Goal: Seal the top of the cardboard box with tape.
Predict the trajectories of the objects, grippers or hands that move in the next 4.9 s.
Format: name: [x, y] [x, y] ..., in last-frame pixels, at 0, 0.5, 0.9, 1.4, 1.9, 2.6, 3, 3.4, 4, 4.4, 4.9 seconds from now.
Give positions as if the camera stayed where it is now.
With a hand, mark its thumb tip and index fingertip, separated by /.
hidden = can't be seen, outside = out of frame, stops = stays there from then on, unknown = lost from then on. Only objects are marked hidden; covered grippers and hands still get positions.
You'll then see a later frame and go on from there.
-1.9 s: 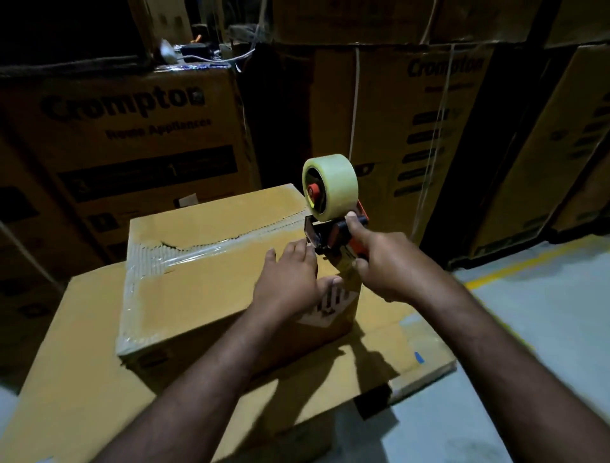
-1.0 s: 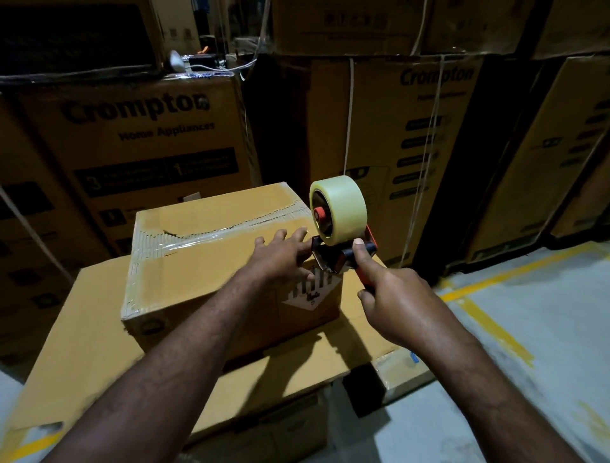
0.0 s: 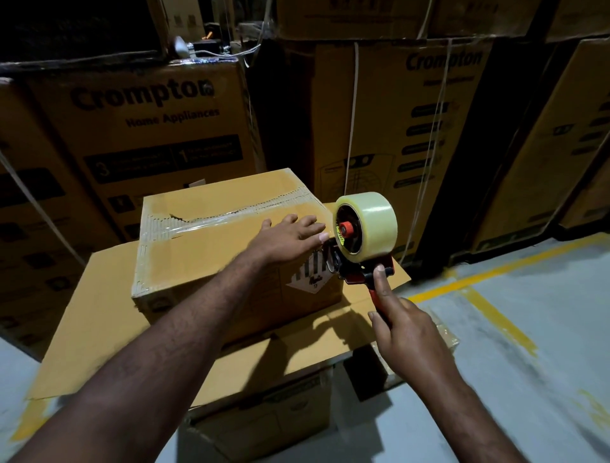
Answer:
red and black tape dispenser with tape roll: [364, 259] [370, 276] [367, 279] [356, 264] [371, 282] [317, 258] [292, 271] [298, 259] [277, 243] stops
brown cardboard box with torn taped seam: [234, 244] [235, 247] [234, 246] [235, 244] [230, 244] [176, 236] [171, 236] [150, 233] [164, 233] [170, 232] [170, 231]
left hand: [323, 233]/[322, 221] [336, 250]/[325, 222] [335, 253]/[328, 221] [330, 247]/[324, 221] [324, 243]/[313, 214] [218, 267]/[227, 234] [234, 264]/[231, 244] [193, 264]/[198, 241] [190, 264]/[188, 242] [189, 271]/[190, 236] [186, 265]/[190, 235]
right hand: [369, 310]/[386, 260] [374, 326]/[389, 276] [372, 323]/[391, 277] [358, 308]/[372, 261] [366, 319]/[382, 280] [321, 275]/[323, 265] [295, 292]/[305, 280] [301, 278]/[312, 270] [259, 237]/[281, 242] [183, 271]/[207, 233] [188, 271]/[204, 231]

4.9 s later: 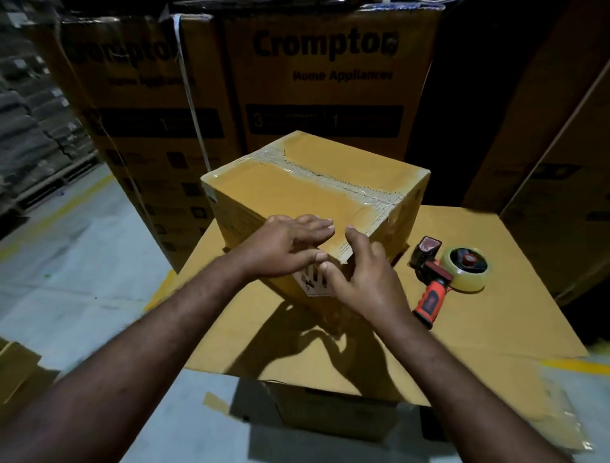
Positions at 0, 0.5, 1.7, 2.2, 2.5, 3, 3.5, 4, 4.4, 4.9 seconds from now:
brown cardboard box with torn taped seam: [316, 212] [308, 210] [301, 213] [307, 216] [305, 213] [307, 213] [286, 221] [284, 222] [282, 222] [289, 216]
left hand: [322, 255]/[334, 222] [309, 259]/[327, 229] [278, 266]/[282, 229] [324, 245]/[317, 223] [310, 268]/[303, 227] [310, 268]/[302, 227] [274, 269]/[274, 230] [269, 263]/[277, 238] [238, 250]/[246, 224] [294, 284]/[281, 248]
right hand: [324, 264]/[352, 223] [322, 283]/[347, 226] [312, 260]/[307, 243] [327, 242]/[344, 230] [320, 269]/[343, 220] [329, 264]/[344, 222] [282, 262]/[280, 239] [349, 246]/[367, 229] [342, 267]/[329, 247] [295, 272]/[292, 251]

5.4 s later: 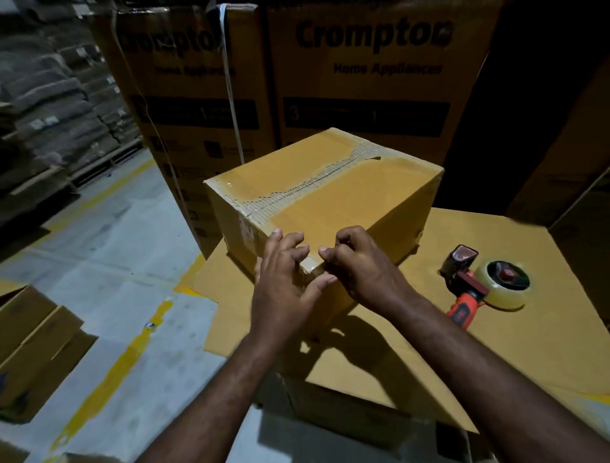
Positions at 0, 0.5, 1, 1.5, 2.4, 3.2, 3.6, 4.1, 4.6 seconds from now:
brown cardboard box with torn taped seam: [324, 215] [339, 222] [345, 225] [346, 224] [325, 245] [312, 237] [311, 238] [333, 235] [283, 237]
left hand: [331, 273]/[307, 248] [287, 279]/[280, 244] [254, 290]/[269, 241] [266, 276]/[265, 240] [242, 253]/[259, 228] [430, 291]/[433, 242] [433, 294]/[441, 248] [281, 239]/[271, 210] [270, 281]/[270, 283]
right hand: [327, 262]/[325, 249] [341, 258]/[336, 233] [267, 281]/[281, 249] [274, 284]/[274, 246] [309, 269]/[312, 258] [435, 254]/[436, 260] [441, 298]/[441, 279] [455, 255]/[475, 242] [350, 228]/[381, 206]

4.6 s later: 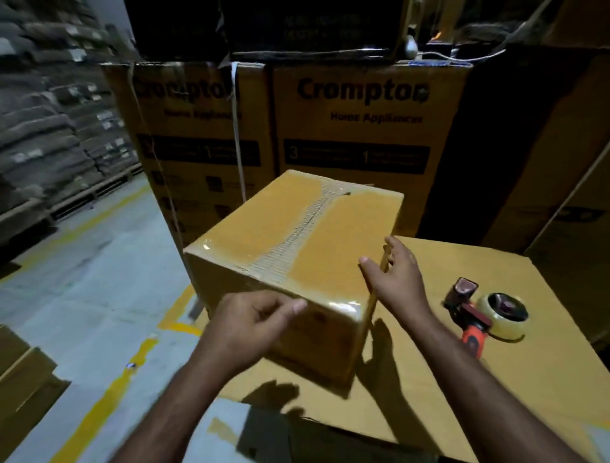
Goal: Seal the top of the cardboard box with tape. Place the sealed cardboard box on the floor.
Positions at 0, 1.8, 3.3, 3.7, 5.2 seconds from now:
brown cardboard box with torn taped seam: [305, 263] outside hidden outside hidden
left hand: [304, 301]/[298, 305] outside unknown

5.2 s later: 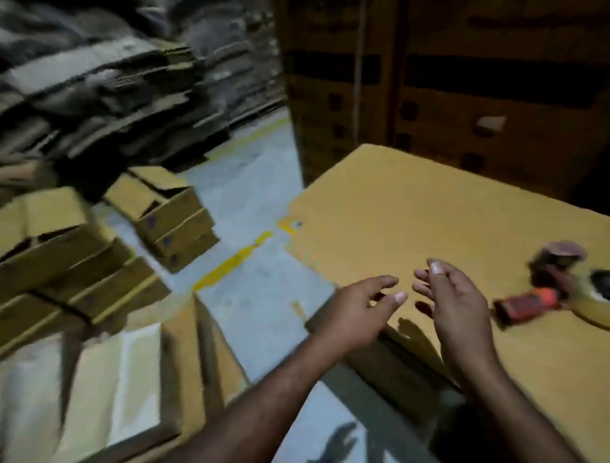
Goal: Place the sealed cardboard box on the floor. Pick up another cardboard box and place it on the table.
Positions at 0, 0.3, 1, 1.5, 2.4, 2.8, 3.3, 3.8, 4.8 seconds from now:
red and black tape dispenser with tape roll: [564, 286] [564, 286] [564, 286] [564, 286] [564, 286] [564, 286] [564, 286] [564, 286] [578, 255]
small pale cardboard box with white strip: [119, 396] [119, 396] [111, 385] [136, 387] [210, 221] [341, 170] [437, 212] [438, 215] [446, 220]
left hand: [404, 290]/[400, 277] [205, 304]/[206, 300] [54, 389]/[51, 414] [81, 386]/[81, 399] [145, 202]/[134, 211] [285, 145]/[284, 131] [412, 198]/[407, 178] [418, 230]/[440, 199] [434, 227]/[447, 194]
right hand: [434, 269]/[425, 261] [232, 273]/[231, 274] [136, 339]/[142, 348] [143, 368]/[138, 375] [186, 208]/[218, 199] [340, 146]/[358, 151] [453, 191]/[483, 184] [440, 201]/[461, 198] [556, 251]/[549, 254]

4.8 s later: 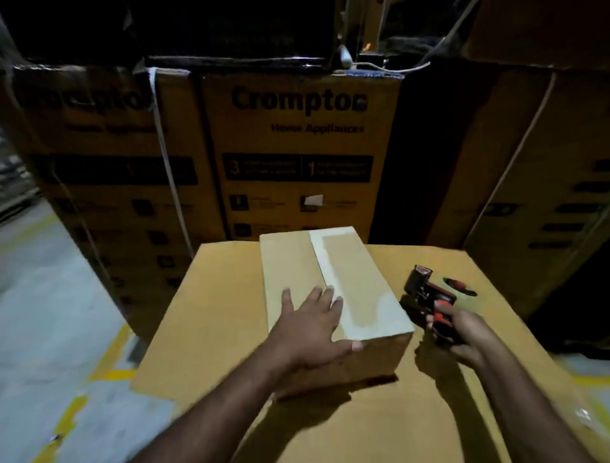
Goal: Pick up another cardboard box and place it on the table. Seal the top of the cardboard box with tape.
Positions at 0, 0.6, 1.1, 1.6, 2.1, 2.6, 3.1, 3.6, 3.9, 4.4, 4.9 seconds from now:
red and black tape dispenser with tape roll: [441, 300] [372, 192] [351, 197] [340, 213] [340, 217] [336, 221] [332, 231] [331, 237] [325, 235] stops
left hand: [359, 341]/[339, 292] [316, 181]/[338, 207] [303, 186]/[316, 208] [299, 217]/[303, 219] [305, 206]/[308, 223] [306, 221]/[309, 222] [309, 224]/[308, 226] [304, 228]/[308, 229] [305, 230]/[305, 230] [306, 229]/[301, 237] [305, 232]/[296, 240]
right hand: [434, 306]/[431, 310] [375, 245]/[394, 198] [342, 253]/[364, 211] [324, 262]/[341, 222] [325, 257]/[341, 219] [325, 258]/[344, 222] [319, 270]/[339, 233] [315, 294]/[330, 250] [314, 273]/[330, 235] [317, 262]/[334, 231] [318, 260]/[331, 227]

